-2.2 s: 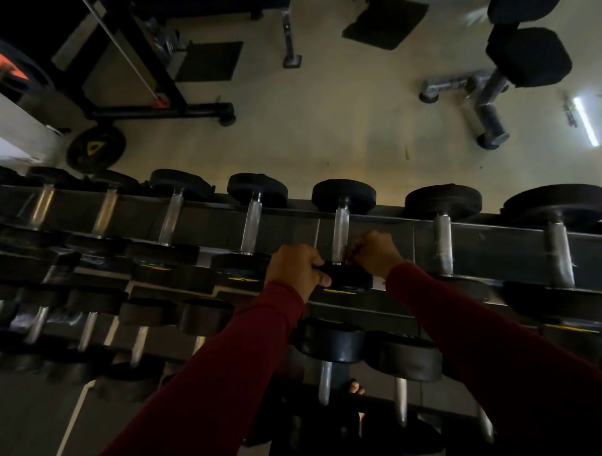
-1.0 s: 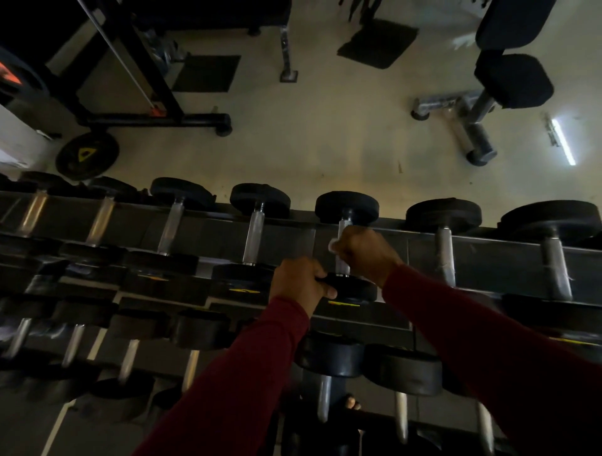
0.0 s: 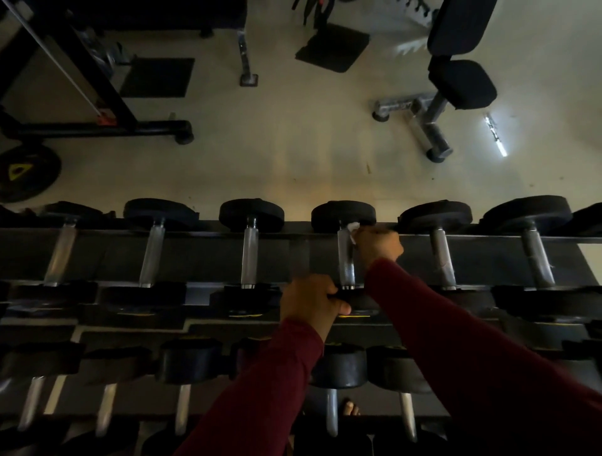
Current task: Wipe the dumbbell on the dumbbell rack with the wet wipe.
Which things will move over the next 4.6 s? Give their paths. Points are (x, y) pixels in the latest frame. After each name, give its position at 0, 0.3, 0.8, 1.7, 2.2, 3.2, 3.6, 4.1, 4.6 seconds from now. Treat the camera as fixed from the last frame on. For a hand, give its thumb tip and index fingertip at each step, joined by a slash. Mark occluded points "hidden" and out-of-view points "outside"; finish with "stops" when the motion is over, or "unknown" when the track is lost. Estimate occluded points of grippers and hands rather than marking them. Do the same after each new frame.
white wet wipe: (353, 229) (354, 230) (331, 231) (354, 259) (332, 268) (391, 243) (403, 236) (382, 250) (353, 255)
left hand: (349, 304)/(335, 289) (350, 305)/(336, 288) (347, 304)/(337, 291) (349, 306)/(337, 292) (349, 306)/(336, 291) (370, 293)/(365, 284) (374, 310)/(371, 297) (385, 322)/(371, 290) (350, 307)/(340, 285)
right hand: (358, 228)/(361, 240) (356, 228)/(362, 239) (334, 231)/(335, 235) (352, 245)/(360, 250) (337, 262)/(345, 257) (391, 247)/(382, 239) (405, 238)/(397, 232) (386, 250)/(382, 242) (358, 255)/(356, 251)

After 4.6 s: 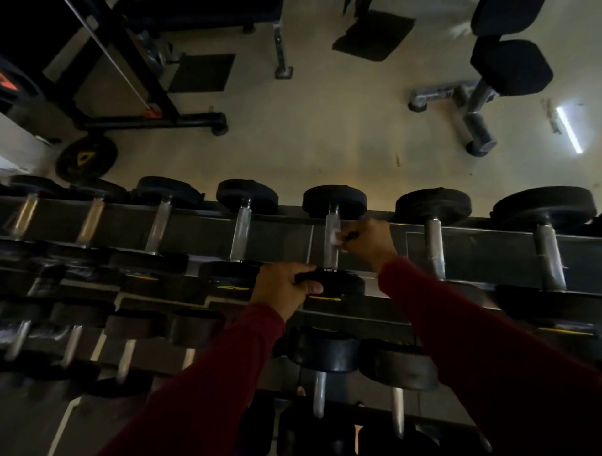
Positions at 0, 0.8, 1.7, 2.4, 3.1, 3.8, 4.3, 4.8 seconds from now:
white wet wipe: (337, 240) (324, 229) (459, 254) (438, 267) (431, 270) (442, 270) (442, 269) hidden
black dumbbell with chrome handle: (435, 248) (435, 248) (434, 248) (423, 246) (422, 245) (421, 246) (423, 245) (426, 246)
left hand: (321, 288)/(316, 267) (321, 287)/(316, 266) (407, 296)/(402, 297) (460, 300)/(446, 284) (460, 301)/(443, 282) (457, 301)/(441, 280) (461, 299)/(445, 279) (447, 309)/(422, 284)
right hand: (341, 240)/(341, 236) (330, 226)/(335, 226) (472, 256)/(466, 260) (445, 266)/(451, 266) (435, 267)/(444, 261) (447, 269)/(445, 266) (449, 269)/(447, 266) (420, 253)/(422, 249)

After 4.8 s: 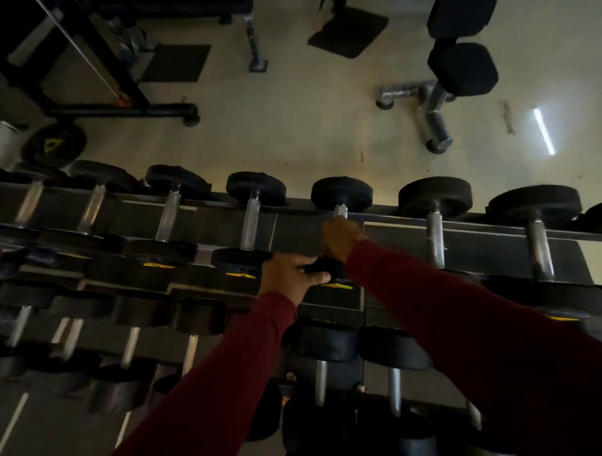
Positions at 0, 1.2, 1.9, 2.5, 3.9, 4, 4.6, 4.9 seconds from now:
white wet wipe: hidden (348, 209) (350, 212) (346, 210) (348, 235) (345, 249) (340, 243) (332, 230)
left hand: (331, 282)/(317, 262) (329, 269)/(317, 260) stops
right hand: (325, 235)/(329, 232) (350, 203)/(351, 215) (350, 214)/(351, 217) (348, 208)/(349, 216) (344, 229)/(357, 238) (343, 247)/(357, 251) (344, 245)/(340, 240) (336, 218)/(333, 217)

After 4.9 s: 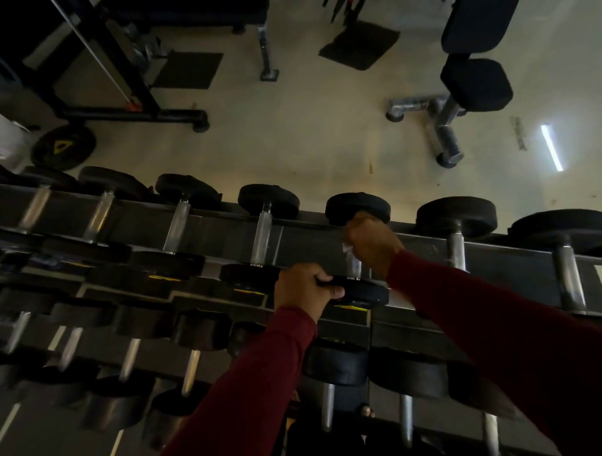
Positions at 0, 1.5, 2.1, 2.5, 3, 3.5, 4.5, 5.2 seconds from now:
white wet wipe: (347, 247) (406, 236) (392, 243) (366, 239) (362, 232) (347, 247) (527, 285) (487, 287)
left hand: (345, 293)/(332, 284) (370, 307)/(368, 297) (383, 319)/(374, 284) (350, 302)/(346, 277) (350, 302)/(345, 277) (350, 301)/(342, 277) (494, 309)/(469, 307) (490, 312)/(469, 300)
right hand: (352, 235)/(348, 234) (412, 240)/(406, 230) (400, 239)/(394, 236) (364, 236)/(364, 243) (369, 227)/(369, 234) (358, 239)/(347, 238) (526, 291)/(550, 307) (465, 283)/(469, 284)

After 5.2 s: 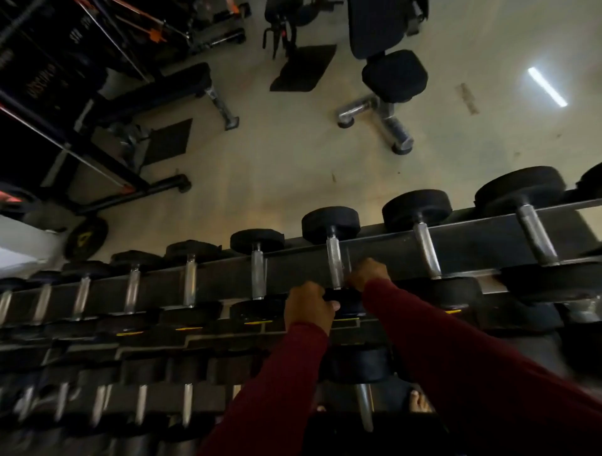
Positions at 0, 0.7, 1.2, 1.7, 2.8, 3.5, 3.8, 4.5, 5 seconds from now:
white wet wipe: (343, 279) (346, 281) (337, 282) (327, 282) (336, 237) (323, 244) (336, 240) (347, 278) (334, 276)
right hand: (348, 276)/(357, 276) (347, 280)/(356, 277) (340, 279)/(348, 270) (328, 279)/(333, 271) (336, 234)/(337, 239) (328, 244)/(326, 249) (340, 238)/(341, 248) (345, 272)/(356, 271) (336, 272)/(338, 271)

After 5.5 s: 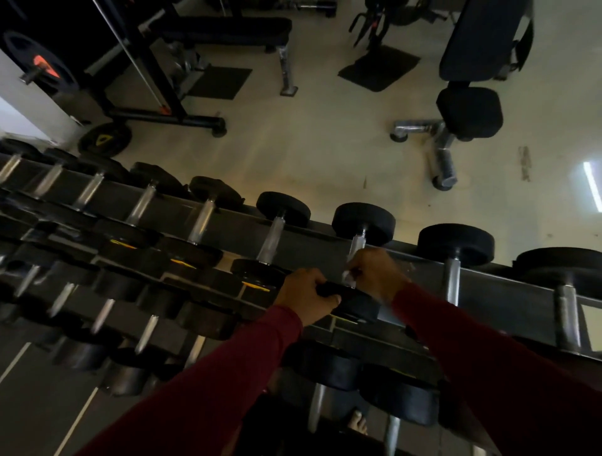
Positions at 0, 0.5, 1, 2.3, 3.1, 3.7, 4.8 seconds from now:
white wet wipe: (347, 276) (414, 264) (422, 259) (359, 259) (348, 277) (381, 273) (453, 313)
thicker black dumbbell with chrome handle: (355, 260) (355, 258) (357, 257) (346, 258) (341, 257) (346, 259) (375, 265)
left hand: (339, 298)/(327, 287) (366, 306)/(366, 298) (360, 323)/(367, 299) (337, 304)/(331, 276) (334, 304)/(330, 277) (341, 304)/(339, 284) (460, 337)/(437, 321)
right hand: (351, 272)/(351, 270) (416, 262)/(409, 260) (427, 256)/(420, 254) (357, 254)/(358, 255) (350, 263)/(357, 261) (386, 275)/(381, 268) (451, 310)/(458, 306)

